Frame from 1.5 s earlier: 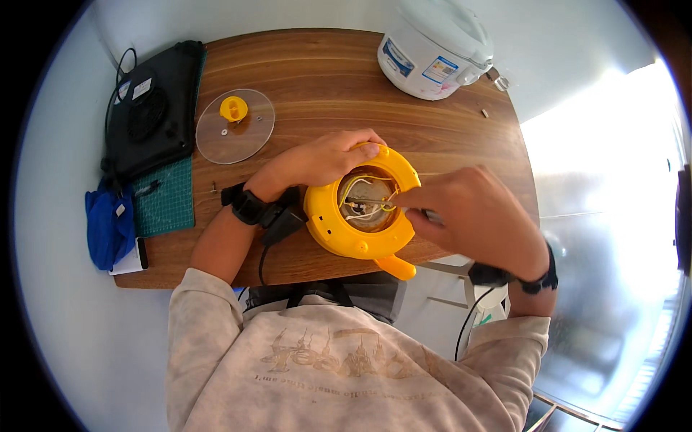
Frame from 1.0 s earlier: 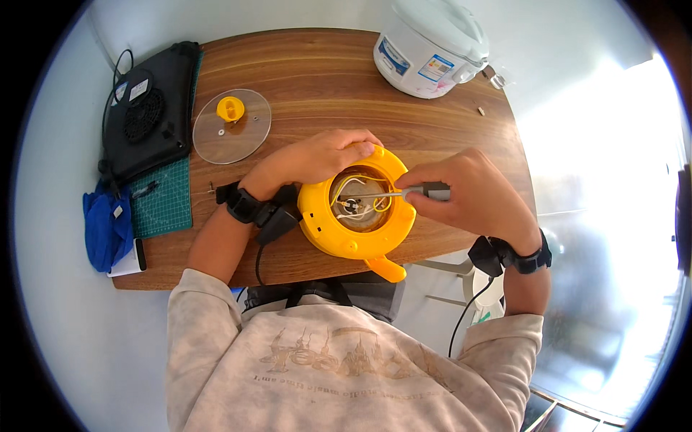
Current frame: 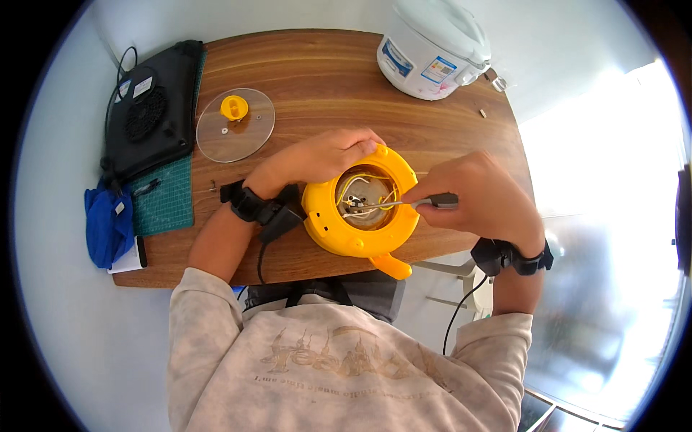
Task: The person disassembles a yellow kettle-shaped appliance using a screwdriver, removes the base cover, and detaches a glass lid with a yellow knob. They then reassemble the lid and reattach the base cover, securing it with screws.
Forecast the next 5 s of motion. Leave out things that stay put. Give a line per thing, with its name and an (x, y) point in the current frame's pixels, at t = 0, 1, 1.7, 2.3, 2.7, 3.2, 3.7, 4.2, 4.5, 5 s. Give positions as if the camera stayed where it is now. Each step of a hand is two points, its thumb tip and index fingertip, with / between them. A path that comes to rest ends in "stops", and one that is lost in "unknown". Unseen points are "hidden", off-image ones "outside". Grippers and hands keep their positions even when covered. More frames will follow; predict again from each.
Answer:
yellow electric pot: (361, 203) (348, 169) (355, 152) (364, 108) (370, 92) stops
gray-handled screwdriver: (413, 202) (444, 181) (445, 148) (435, 114) (429, 122) (421, 189) (438, 197) stops
round black base cover: hidden (278, 206) (278, 206) (278, 206) (278, 206) (273, 196) (309, 137) (298, 130) stops
left hand: (375, 146)/(380, 151) (312, 116)/(322, 106) (307, 138)/(303, 124) (325, 91)/(317, 86) (316, 102)/(308, 96) (269, 201)/(267, 184) (305, 147)/(307, 123) (213, 156)/(207, 149) (218, 189)/(210, 186) (207, 187)/(203, 183)
right hand: (423, 211)/(411, 200) (420, 206)/(425, 182) (427, 175)/(428, 162) (421, 134)/(423, 122) (417, 142)/(425, 122) (411, 210)/(416, 190) (423, 217)/(433, 200) stops

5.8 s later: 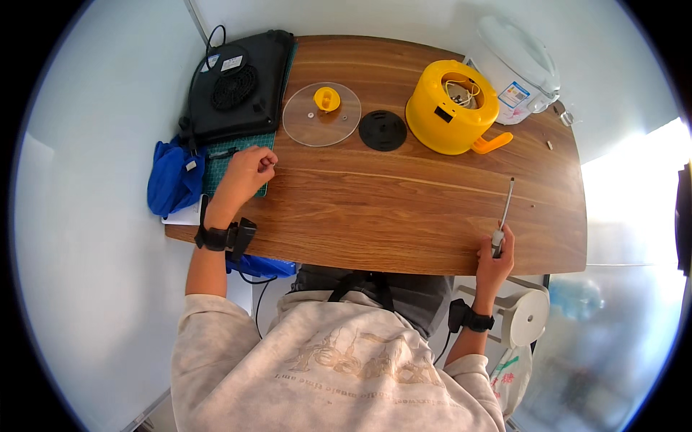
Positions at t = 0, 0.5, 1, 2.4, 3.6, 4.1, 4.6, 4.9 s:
gray-handled screwdriver: (504, 219) (505, 219) (503, 219) (502, 219) (493, 211) (490, 204) (494, 208) (497, 212)
yellow lid knob: (327, 99) (327, 99) (327, 99) (327, 99) (383, 197) (398, 198) stops
short metal screw: (346, 117) (346, 117) (346, 117) (346, 117) (346, 117) (346, 117) (332, 115) (331, 115)
small metal washer: hidden hidden (278, 165) (282, 183) stops
left hand: (271, 166)/(273, 160) (279, 166)/(276, 163) (273, 165)/(273, 161) (281, 134)/(280, 127) (376, 192)/(375, 187) (345, 162)/(342, 162) (298, 131)/(298, 134) (298, 131)/(296, 132)
right hand: (487, 236)/(500, 222) (487, 237)/(500, 223) (488, 237)/(500, 223) (488, 237)/(501, 224) (490, 235)/(502, 220) (494, 224)/(500, 213) (499, 227)/(508, 212) (487, 234)/(496, 218)

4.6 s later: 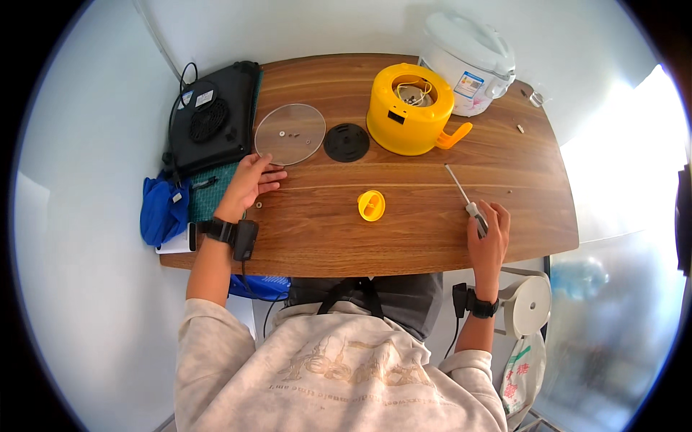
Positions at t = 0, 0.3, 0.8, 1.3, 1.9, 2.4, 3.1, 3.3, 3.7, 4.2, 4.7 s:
glass lid: (290, 135) (291, 135) (300, 166) (345, 200) (357, 209) stops
yellow lid knob: (371, 205) (371, 205) (370, 206) (431, 184) (425, 178) stops
small white washer: (281, 134) (282, 134) (292, 161) (337, 190) (351, 200) (350, 200) (354, 203) (360, 206) stops
short metal screw: (294, 135) (294, 135) (320, 163) (367, 199) (378, 213) (397, 209) (422, 204) stops
left hand: (270, 154)/(271, 157) (271, 154)/(270, 156) (270, 183)/(269, 180) (308, 211)/(306, 206) (322, 216)/(320, 213) stops
right hand: (476, 219)/(483, 202) (463, 226)/(469, 209) (365, 222)/(369, 186) (421, 194)/(434, 167) (379, 217)/(382, 212) (423, 209)/(427, 207) (358, 207)/(357, 201) (368, 207)/(366, 201) (369, 209)/(372, 206) (367, 214)/(363, 210) (373, 222)/(367, 214)

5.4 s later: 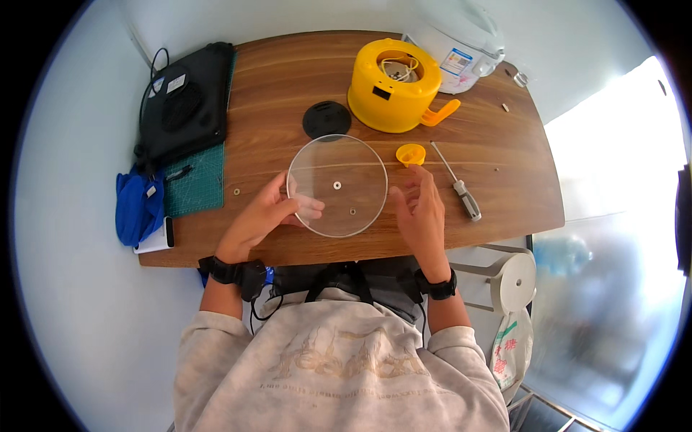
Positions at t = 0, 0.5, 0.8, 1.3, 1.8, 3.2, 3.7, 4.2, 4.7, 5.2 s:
glass lid: (337, 186) (344, 216) (338, 216) (312, 213) (273, 208) (297, 211) (315, 200) (343, 188) stops
yellow lid knob: (411, 154) (411, 154) (411, 154) (411, 154) (404, 153) (318, 197) (320, 195) (340, 189) stops
small white washer: (337, 186) (343, 216) (333, 216) (314, 213) (291, 209) hidden hidden (341, 189) (342, 192) (344, 194)
left hand: (302, 198)/(304, 180) (333, 216)/(317, 191) (336, 214)/(312, 188) (323, 208)/(303, 189) (292, 201)/(306, 194) (307, 192)/(311, 179) (311, 190)/(295, 177) (314, 186)/(299, 178) (320, 197)/(321, 167) (323, 199)/(324, 168)
right hand: (395, 191)/(408, 167) (376, 222)/(379, 193) (363, 225)/(368, 191) (374, 215)/(369, 186) (404, 168)/(418, 147) (328, 220)/(328, 197) (344, 243)/(335, 194) (358, 213)/(356, 184) (364, 212)/(357, 184) (367, 210)/(358, 183)

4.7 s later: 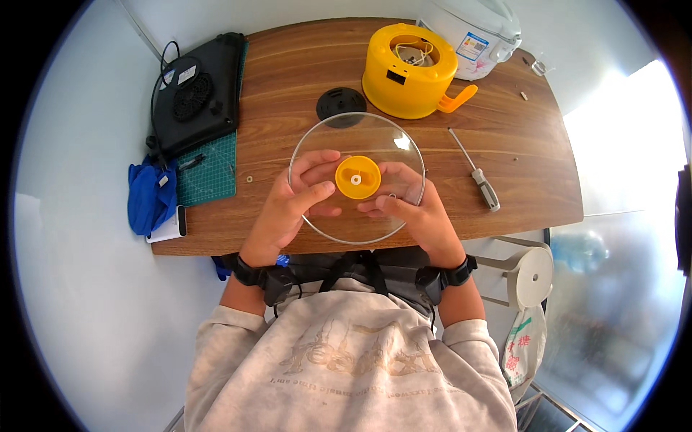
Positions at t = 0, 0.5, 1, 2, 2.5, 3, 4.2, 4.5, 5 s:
glass lid: (357, 178) (359, 178) (360, 177) (363, 151) (366, 156) (368, 156) (364, 159) (358, 155) (362, 163)
yellow lid knob: (358, 177) (358, 178) (360, 178) (362, 149) (362, 155) (362, 153) (360, 157) (356, 152) (358, 161)
small white washer: (356, 179) (358, 180) (360, 179) (362, 151) (366, 157) (367, 157) (364, 160) (358, 155) (361, 163)
short metal screw: hidden hidden hidden hidden (376, 163) (369, 157) (364, 160) (359, 156) (362, 164)
left hand: (332, 183)/(334, 154) (336, 186)/(338, 155) (337, 179)/(339, 154) (344, 146)/(350, 129) (350, 156)/(354, 136) (353, 157)/(357, 136) (347, 156)/(351, 138) (341, 152)/(344, 134) (344, 157)/(349, 143)
right hand: (379, 200)/(372, 171) (382, 197)/(372, 170) (382, 197)/(373, 172) (438, 170)/(440, 165) (377, 168)/(380, 162) (374, 160)/(377, 157) (376, 159)/(373, 152) (426, 155)/(426, 144) (476, 179)/(484, 168)

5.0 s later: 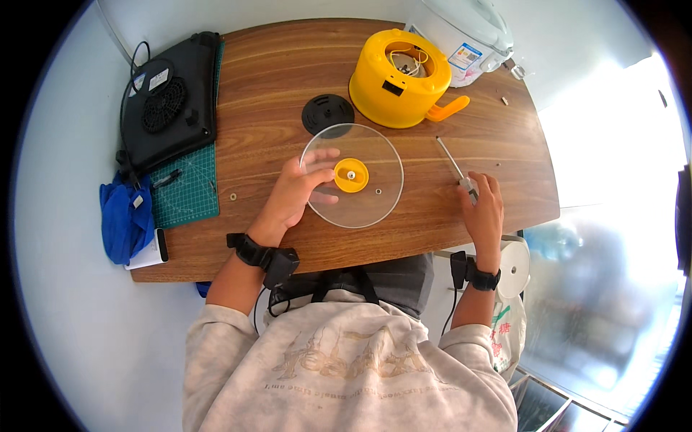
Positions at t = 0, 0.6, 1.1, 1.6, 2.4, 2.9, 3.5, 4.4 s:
right hand: (463, 186)/(470, 175) (437, 186)/(441, 178) (362, 185)/(360, 179) (358, 184)/(366, 183) (359, 180)/(366, 177) (357, 180)/(364, 178) (358, 181)/(364, 177) (468, 184)/(477, 176)

